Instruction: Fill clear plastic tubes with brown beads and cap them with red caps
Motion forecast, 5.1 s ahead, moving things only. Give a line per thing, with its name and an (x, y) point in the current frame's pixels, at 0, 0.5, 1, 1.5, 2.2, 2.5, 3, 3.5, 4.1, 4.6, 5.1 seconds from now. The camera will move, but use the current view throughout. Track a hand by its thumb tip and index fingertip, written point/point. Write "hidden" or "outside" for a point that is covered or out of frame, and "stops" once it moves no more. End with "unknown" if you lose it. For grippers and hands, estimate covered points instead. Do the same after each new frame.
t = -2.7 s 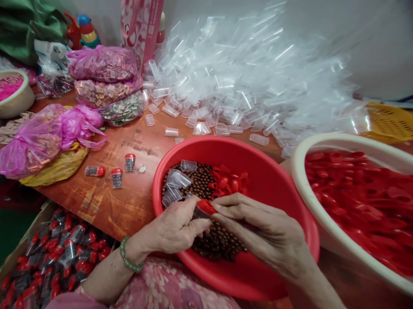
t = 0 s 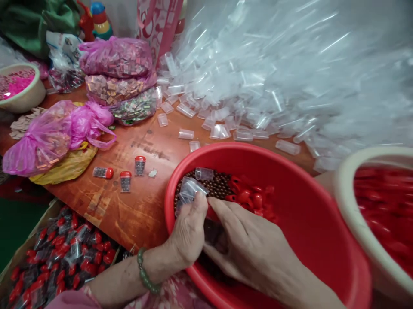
bead-filled tube with red cap: (213, 227) (220, 224) (223, 224) (218, 216) (223, 220) (222, 219) (223, 219) (221, 221) (217, 221) (218, 225) (213, 223)
left hand: (205, 197)/(222, 214) (213, 202)/(238, 235) (228, 210)/(235, 238) (244, 222)/(228, 208) (256, 236)/(245, 229) (248, 233)/(236, 226) (240, 234)/(244, 227) (250, 237)/(252, 218) (262, 241)/(240, 236) (218, 192)/(234, 229) (215, 196)/(220, 217)
right hand: (208, 228)/(203, 206) (210, 234)/(216, 195) (214, 230)/(221, 198) (215, 251)/(219, 196) (237, 217)/(224, 210) (234, 219)/(226, 212) (234, 220)/(219, 202) (227, 220)/(216, 209) (212, 233)/(216, 199) (215, 229)/(214, 195) (213, 228)/(209, 208)

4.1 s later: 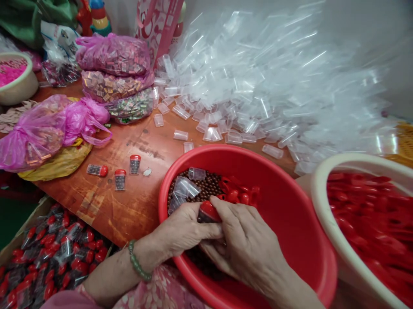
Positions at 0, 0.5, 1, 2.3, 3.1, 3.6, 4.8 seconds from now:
bead-filled tube with red cap: (207, 218) (208, 223) (202, 220) (197, 225) (123, 178) stops
clear plastic tube: hidden hidden hidden hidden (200, 214) (196, 218) (204, 225)
left hand: (247, 235)/(228, 232) (209, 190)/(223, 226) (206, 195)/(210, 215) (192, 195)/(202, 225) (168, 194)/(171, 183) (196, 231)/(193, 218) (190, 221)/(197, 211)
right hand: (202, 230)/(207, 197) (205, 226)/(205, 193) (203, 225)/(200, 206) (221, 230)/(216, 213) (197, 219)/(196, 210) (200, 224)/(188, 218) (203, 237)/(199, 222)

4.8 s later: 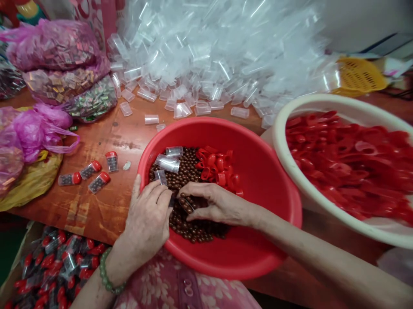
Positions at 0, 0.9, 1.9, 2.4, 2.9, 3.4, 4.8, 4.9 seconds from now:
clear plastic tube: (186, 204) (203, 206) (195, 210) (196, 206) (198, 206) (192, 197) (183, 190) (182, 188)
left hand: (169, 206)/(174, 194) (211, 212)/(218, 202) (204, 212)/(208, 211) (199, 207)/(203, 205) (210, 212)/(208, 201) (211, 212)/(206, 191) (201, 198)/(196, 188) (198, 196)/(195, 187)
right hand: (187, 216)/(180, 203) (210, 218)/(213, 202) (203, 221)/(206, 210) (214, 225)/(216, 211) (211, 178)/(203, 181) (208, 169)/(203, 172) (209, 197)/(201, 187) (212, 191)/(203, 183)

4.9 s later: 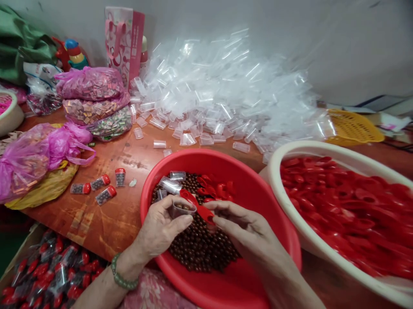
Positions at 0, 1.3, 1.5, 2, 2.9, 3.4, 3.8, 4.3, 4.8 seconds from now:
clear plastic tube: (183, 209) (187, 217) (184, 217) (172, 215) (172, 223) (170, 223) (170, 219) (174, 226) (166, 218)
red plastic cap: (203, 212) (198, 214) (202, 222) (201, 228) (198, 243) (191, 239) (187, 207) (175, 209) (158, 207)
left hand: (196, 218)/(194, 210) (202, 227)/(204, 218) (201, 224)/(203, 213) (189, 227)/(184, 206) (192, 236)/(194, 215) (189, 237)/(196, 215) (186, 229)/(192, 218) (198, 233)/(205, 222) (194, 225)/(204, 213)
right hand: (209, 216)/(203, 208) (207, 219)/(198, 211) (206, 226)/(198, 217) (196, 235)/(188, 239) (189, 208)/(183, 207) (194, 209)/(184, 209) (206, 201)/(206, 191) (190, 208)/(195, 199) (178, 207)/(179, 202)

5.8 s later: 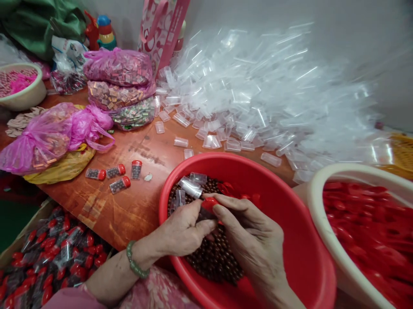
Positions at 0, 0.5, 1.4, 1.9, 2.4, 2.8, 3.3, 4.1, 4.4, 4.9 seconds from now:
clear plastic tube: (206, 213) (207, 218) (217, 232) (198, 237) (68, 187) stops
red plastic cap: (210, 203) (210, 210) (218, 217) (196, 217) (121, 199) (77, 189) stops
clear plastic tube: hidden hidden hidden hidden (182, 227) (182, 227) (182, 227) (205, 232) (206, 236) (214, 236)
left hand: (218, 223)/(224, 213) (215, 231)/(227, 225) (211, 199)/(226, 224) (187, 196)/(210, 210) (124, 179)/(121, 168) (171, 208)/(176, 192) (184, 224)/(187, 215) (190, 215)/(189, 216) stops
right hand: (214, 207)/(214, 199) (218, 216)/(212, 212) (201, 235)/(207, 206) (198, 240)/(196, 205) (199, 204)/(192, 196) (186, 206)/(179, 190) (208, 237)/(191, 219) (216, 239)/(201, 225) (225, 242)/(209, 240) (203, 239)/(194, 233)

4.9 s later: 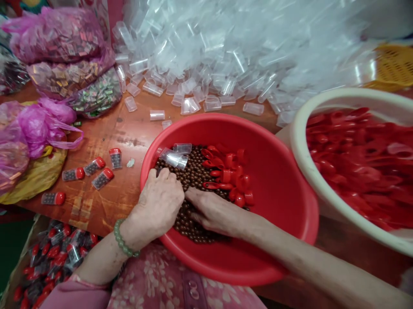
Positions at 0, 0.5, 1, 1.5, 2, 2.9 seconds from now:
clear plastic tube: (198, 209) (204, 210) (206, 207) (192, 206) (187, 199) (183, 196)
left hand: (175, 192)/(175, 193) (195, 214)/(207, 176) (220, 224)/(218, 180) (197, 208)/(212, 191) (193, 203)/(206, 190) (190, 199)/(199, 191)
right hand: (195, 211)/(185, 208) (205, 212)/(190, 200) (214, 211)/(195, 210) (201, 211)/(190, 201) (195, 207)/(194, 193) (197, 206)/(208, 204)

